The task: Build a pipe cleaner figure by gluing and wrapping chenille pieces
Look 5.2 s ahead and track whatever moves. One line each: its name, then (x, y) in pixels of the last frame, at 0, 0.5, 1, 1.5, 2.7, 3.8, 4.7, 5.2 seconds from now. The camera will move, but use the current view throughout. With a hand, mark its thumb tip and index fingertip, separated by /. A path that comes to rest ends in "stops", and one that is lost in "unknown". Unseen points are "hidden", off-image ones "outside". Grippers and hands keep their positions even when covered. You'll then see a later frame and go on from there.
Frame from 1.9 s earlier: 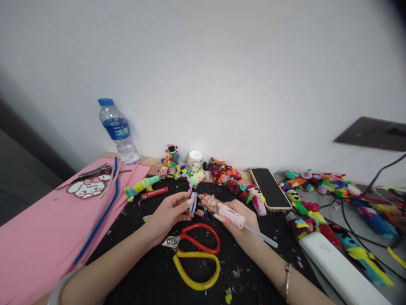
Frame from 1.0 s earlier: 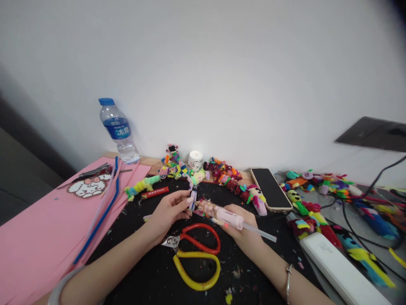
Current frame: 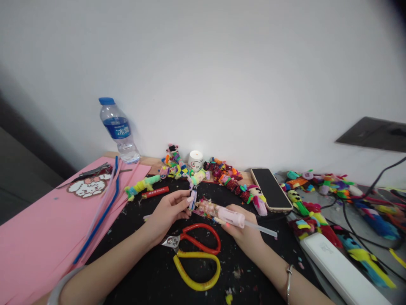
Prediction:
pink hot glue gun: (224, 214) (228, 209) (226, 202) (216, 207) stops
lilac, blue and black pipe cleaner figure: (193, 199) (195, 203) (190, 197) (190, 196) (216, 211) (216, 209) (208, 220) (212, 245)
left hand: (195, 199)/(196, 193) (197, 201)/(199, 197) (192, 196)/(193, 190) (192, 194)/(191, 189) (171, 192)/(165, 200) (185, 197)/(187, 200) (204, 227)/(207, 214) (211, 249)/(215, 241)
right hand: (220, 218)/(225, 222) (225, 215)/(228, 218) (226, 208)/(225, 200) (233, 214)/(224, 196) (223, 218)/(220, 212) (223, 216)/(220, 210) (216, 222)/(211, 216) (222, 223)/(216, 225)

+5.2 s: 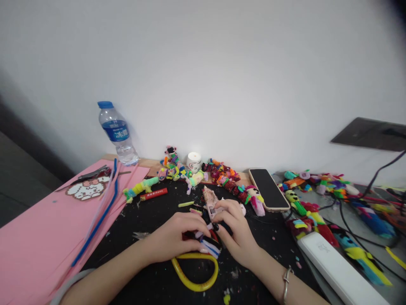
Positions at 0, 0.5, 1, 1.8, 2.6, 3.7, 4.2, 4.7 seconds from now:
lilac, blue and black pipe cleaner figure: (210, 246) (207, 227) (208, 223) (207, 224) (207, 221) stops
left hand: (208, 249)/(212, 241) (203, 228)/(206, 222) (203, 228)/(205, 220) (202, 228)/(204, 221) (203, 226)/(204, 216) (202, 222)/(207, 217) (203, 223)/(206, 216) (200, 222)/(206, 216)
right hand: (219, 224)/(214, 225) (230, 215)/(225, 219) (224, 222)/(220, 227) (220, 225)/(220, 231) (218, 227)/(213, 216) (218, 222)/(212, 218) stops

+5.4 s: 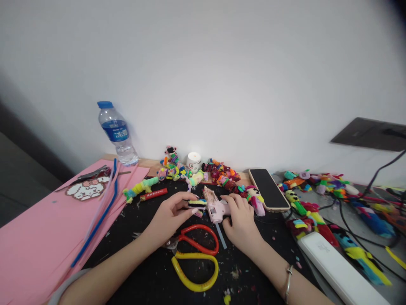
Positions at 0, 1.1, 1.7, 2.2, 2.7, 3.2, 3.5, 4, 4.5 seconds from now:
pink hot glue gun: (215, 208) (227, 216) (227, 215) (228, 213) (228, 212) (225, 216) (225, 214) (232, 209) (229, 214)
lilac, blue and black pipe cleaner figure: (197, 205) (193, 200) (193, 204) (192, 204) (192, 203) (191, 200) (190, 198) (195, 204) (194, 203)
left hand: (195, 210)/(196, 200) (188, 199)/(187, 193) (190, 202)/(190, 196) (192, 204)/(190, 198) (192, 204)/(189, 197) (190, 202)/(187, 196) (189, 199)/(185, 194) (194, 206)/(188, 204) (194, 207)/(188, 202)
right hand: (232, 218)/(222, 199) (221, 219)/(220, 215) (218, 219)/(221, 221) (219, 218)/(227, 224) (220, 218)/(228, 223) (221, 219)/(223, 217) (221, 217)/(222, 215) (225, 214)/(222, 210) (220, 218)/(219, 214)

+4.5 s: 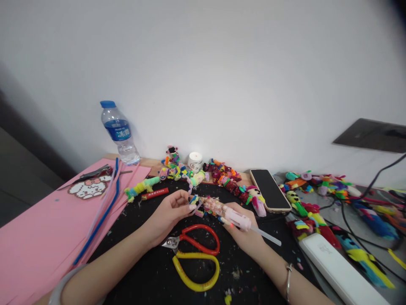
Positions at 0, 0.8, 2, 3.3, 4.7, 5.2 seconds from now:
lilac, blue and black pipe cleaner figure: (195, 203) (195, 202) (191, 203) (190, 199) (211, 227) (211, 228)
left hand: (195, 207)/(189, 202) (196, 207)/(190, 199) (197, 208)/(191, 193) (190, 195)/(189, 192) (213, 225)/(206, 220) (213, 226)/(208, 221)
right hand: (221, 218)/(221, 214) (222, 216)/(221, 210) (219, 222)/(219, 215) (221, 216)/(221, 213) (218, 223)/(223, 211) (217, 225)/(223, 211)

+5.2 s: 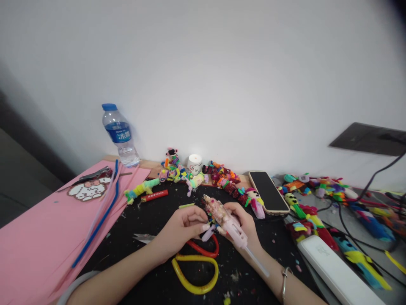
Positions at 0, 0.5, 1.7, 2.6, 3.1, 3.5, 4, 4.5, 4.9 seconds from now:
pink hot glue gun: (227, 222) (227, 222) (234, 216) (233, 216) (234, 216) (234, 217) (228, 219) stops
lilac, blue and black pipe cleaner figure: (210, 230) (209, 227) (185, 190) (188, 198) (180, 187) (189, 200) (196, 207) stops
left hand: (212, 228)/(207, 223) (212, 232)/(204, 225) (185, 192)/(186, 188) (187, 195)/(188, 195) (177, 187)/(180, 186) (189, 201)/(189, 196) (194, 209)/(196, 202) (194, 212)/(197, 205) (193, 209)/(194, 202)
right hand: (216, 227)/(222, 213) (216, 225)/(222, 212) (224, 221)/(224, 214) (221, 220)/(224, 214) (223, 219)/(225, 212) (222, 220)/(224, 215) (218, 222)/(221, 222) (216, 224)/(221, 223) (218, 221)/(225, 224)

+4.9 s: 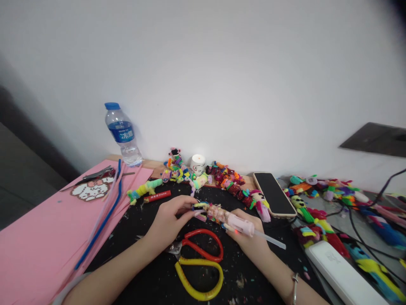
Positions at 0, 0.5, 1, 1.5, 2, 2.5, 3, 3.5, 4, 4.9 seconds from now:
pink hot glue gun: (233, 220) (233, 218) (234, 217) (226, 207) (221, 204) stops
lilac, blue and black pipe cleaner figure: (199, 208) (199, 206) (198, 204) (186, 189) (187, 191) (189, 191) (190, 191) (193, 187) (208, 206) (195, 200)
short yellow-green pipe cleaner piece: (189, 207) (189, 207) (189, 207) (189, 207) (189, 207) (189, 207) (191, 207) (196, 203) (208, 226) (214, 219)
left hand: (197, 212)/(198, 204) (194, 209)/(197, 202) (192, 208)/(196, 202) (184, 193)/(177, 187) (181, 197)/(187, 200) (183, 199)/(187, 200) (187, 205)/(191, 199) (191, 205)/(195, 197) (202, 222)/(208, 218) (192, 207)/(185, 212)
right hand: (223, 224)/(230, 228) (225, 223)/(233, 228) (226, 221)/(233, 226) (234, 217)/(231, 200) (234, 219)/(230, 201) (233, 217)/(229, 200) (234, 216)/(231, 200) (232, 216)/(229, 202) (223, 226)/(217, 228) (229, 220)/(222, 222)

